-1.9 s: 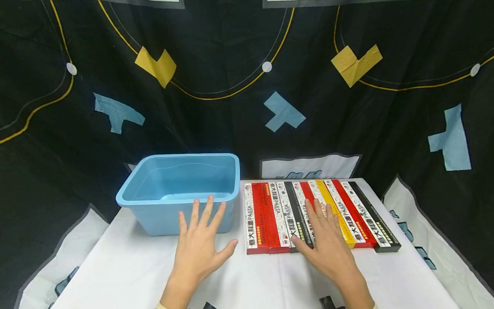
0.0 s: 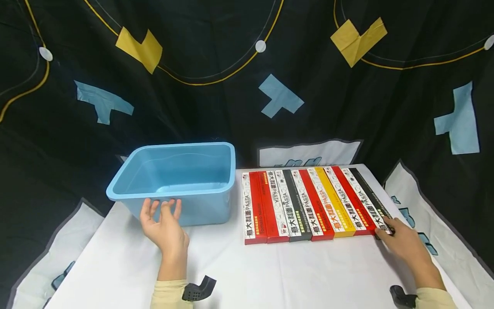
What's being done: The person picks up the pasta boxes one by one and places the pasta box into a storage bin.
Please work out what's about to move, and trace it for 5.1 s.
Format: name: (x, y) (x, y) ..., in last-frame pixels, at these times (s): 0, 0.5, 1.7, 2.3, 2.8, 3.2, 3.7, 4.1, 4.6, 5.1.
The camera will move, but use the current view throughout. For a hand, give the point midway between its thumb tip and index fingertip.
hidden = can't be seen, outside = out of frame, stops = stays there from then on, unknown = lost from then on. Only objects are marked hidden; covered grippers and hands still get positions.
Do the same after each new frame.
black pasta box: (367, 199) (367, 200) (388, 203) (378, 181) (341, 164) (300, 156) (251, 153) (224, 162) (206, 169) (203, 171)
left hand: (152, 200) (152, 196) (158, 195) stops
right hand: (372, 221) (375, 230) (407, 211) (404, 190) (377, 171) (343, 157) (289, 150) (253, 152) (226, 153) (214, 155)

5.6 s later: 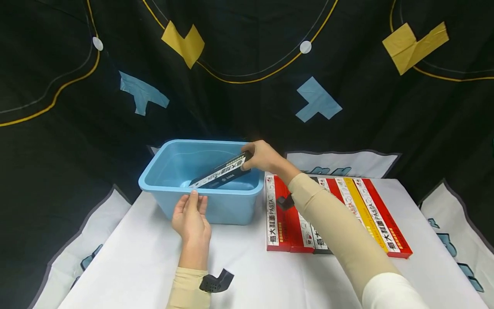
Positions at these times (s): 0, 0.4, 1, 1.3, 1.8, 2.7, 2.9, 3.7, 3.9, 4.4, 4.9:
black pasta box: (224, 172) (216, 174) (214, 174) (216, 184) stops
red pasta box: (381, 215) (381, 215) (381, 215) (381, 215) (381, 215) (381, 215) (381, 215) (385, 214) (387, 215) (394, 215) (406, 213)
right hand: (236, 158) (233, 161) (237, 165) (235, 157) (270, 167) (374, 206) (384, 223) (392, 241) (392, 245) (406, 235) (426, 224)

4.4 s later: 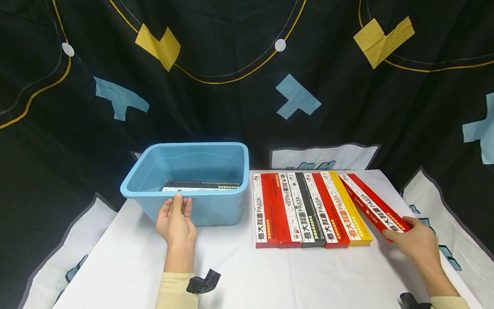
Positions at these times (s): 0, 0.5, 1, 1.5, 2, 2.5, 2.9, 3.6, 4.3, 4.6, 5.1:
red pasta box: (373, 204) (383, 202) (386, 196) (366, 186) (334, 167) (282, 160) (248, 172) (223, 178) (208, 182) (208, 182) (204, 184)
right hand: (388, 223) (405, 211) (409, 207) (390, 196) (363, 175) (315, 164) (281, 170) (251, 168) (218, 172) (213, 174) (209, 179)

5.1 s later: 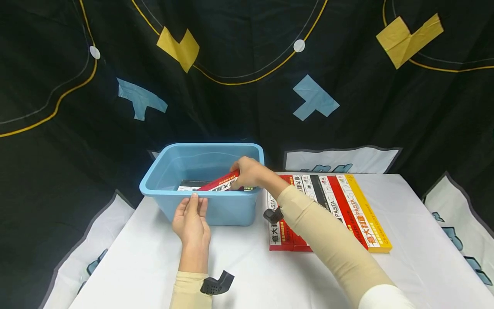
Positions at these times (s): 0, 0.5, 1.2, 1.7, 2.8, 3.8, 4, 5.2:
yellow pasta box: (362, 210) (362, 210) (362, 210) (362, 210) (368, 207) (386, 202) (391, 203) (376, 182)
right hand: (224, 179) (226, 175) (291, 175) (349, 187) (371, 232) (404, 214) (410, 213) (408, 188)

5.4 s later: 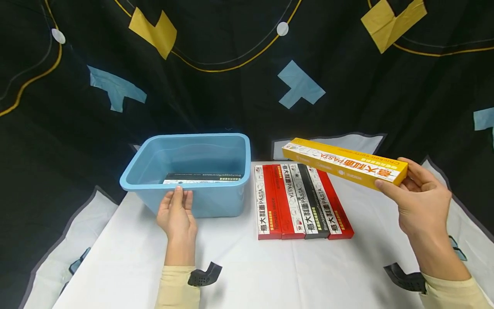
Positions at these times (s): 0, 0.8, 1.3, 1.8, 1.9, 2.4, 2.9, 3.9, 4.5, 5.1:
yellow pasta box: (343, 163) (279, 150) (241, 152) (220, 161) (217, 161) (200, 162) (199, 174) stops
right hand: (380, 168) (315, 142) (268, 139) (236, 147) (232, 147) (219, 151) (218, 153) (273, 149) (311, 182) (320, 208)

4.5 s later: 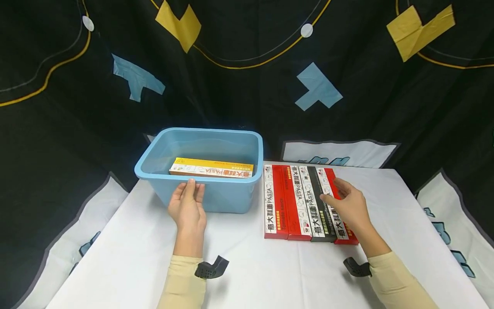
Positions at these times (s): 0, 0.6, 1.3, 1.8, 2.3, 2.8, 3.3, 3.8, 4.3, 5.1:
red pasta box: (333, 192) (333, 192) (342, 206) (356, 212) (378, 217) (387, 202) (364, 172) (310, 151) (261, 155) (232, 169)
right hand: (322, 185) (329, 212) (341, 222) (356, 227) (382, 214) (401, 202) (387, 175) (338, 152) (290, 148) (244, 155)

